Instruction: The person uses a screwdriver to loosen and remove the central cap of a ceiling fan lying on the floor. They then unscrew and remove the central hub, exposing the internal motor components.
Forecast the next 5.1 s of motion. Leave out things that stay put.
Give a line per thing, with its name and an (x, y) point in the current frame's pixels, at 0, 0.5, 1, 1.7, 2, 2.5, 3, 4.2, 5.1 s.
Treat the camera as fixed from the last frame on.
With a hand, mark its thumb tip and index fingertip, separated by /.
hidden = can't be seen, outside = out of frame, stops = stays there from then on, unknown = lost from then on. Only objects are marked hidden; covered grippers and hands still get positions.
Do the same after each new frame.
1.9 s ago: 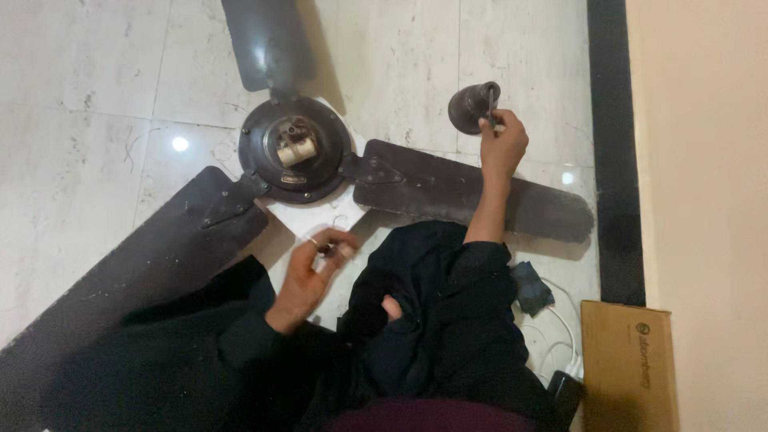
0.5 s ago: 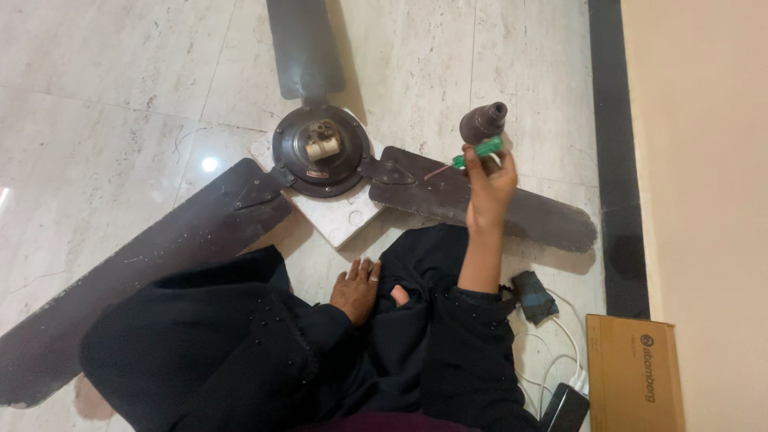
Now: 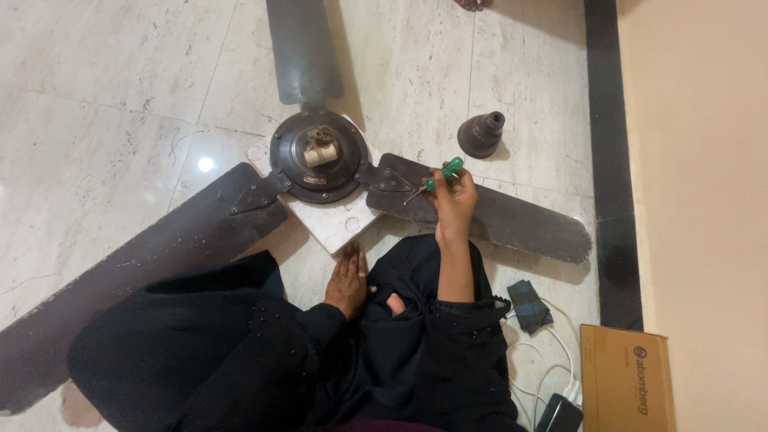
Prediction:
green-handled screwdriver: (437, 179) (438, 181) (438, 180) (423, 174) (409, 172) (384, 164) (385, 170) (363, 177) (380, 166)
left hand: (374, 284)/(360, 248) (330, 249)/(326, 229) (304, 243)/(311, 233) (375, 274)/(389, 246) (372, 262)/(386, 234) (363, 229)/(359, 220) (377, 230)/(372, 214) stops
right hand: (437, 172)/(443, 165) (439, 172)/(444, 165) (440, 172)/(446, 168) (424, 173)/(443, 153) (407, 169)/(425, 151) (383, 165)/(391, 144) (383, 170)/(397, 149) (356, 180)/(358, 160) (374, 169)/(377, 153)

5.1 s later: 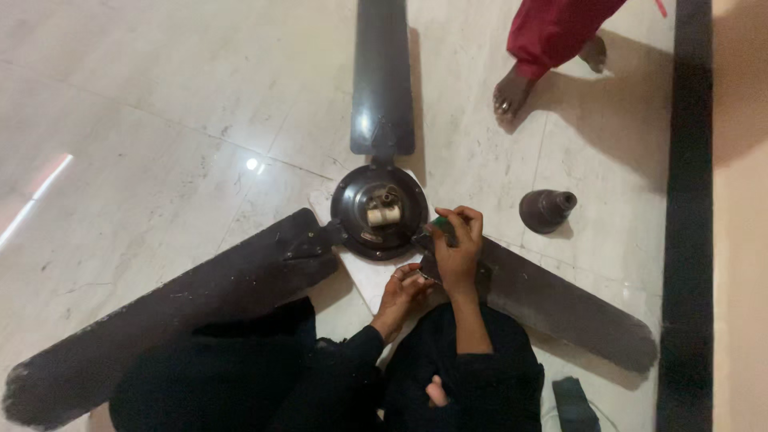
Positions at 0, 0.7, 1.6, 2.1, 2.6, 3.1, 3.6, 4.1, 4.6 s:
left hand: (421, 280)/(419, 267) (419, 272)/(417, 259) (419, 276)/(418, 264) (420, 278)/(418, 264) (420, 278)/(418, 263) (418, 279)/(416, 265) (418, 279)/(416, 265) (418, 277)/(413, 259) (419, 276)/(398, 244)

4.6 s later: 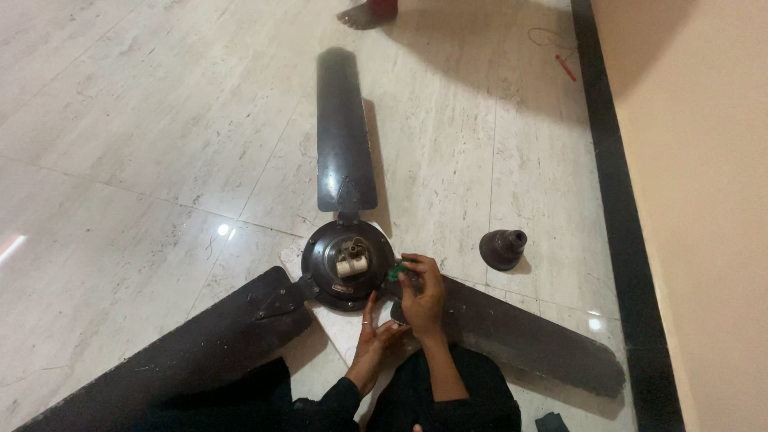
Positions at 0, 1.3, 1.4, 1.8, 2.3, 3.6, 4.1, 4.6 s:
left hand: (393, 324)/(372, 294) (394, 322)/(371, 294) (394, 322)/(371, 294) (394, 324)/(371, 294) (395, 326)/(373, 296) (392, 324)/(371, 295) (392, 323)/(376, 297) (388, 305)/(385, 281)

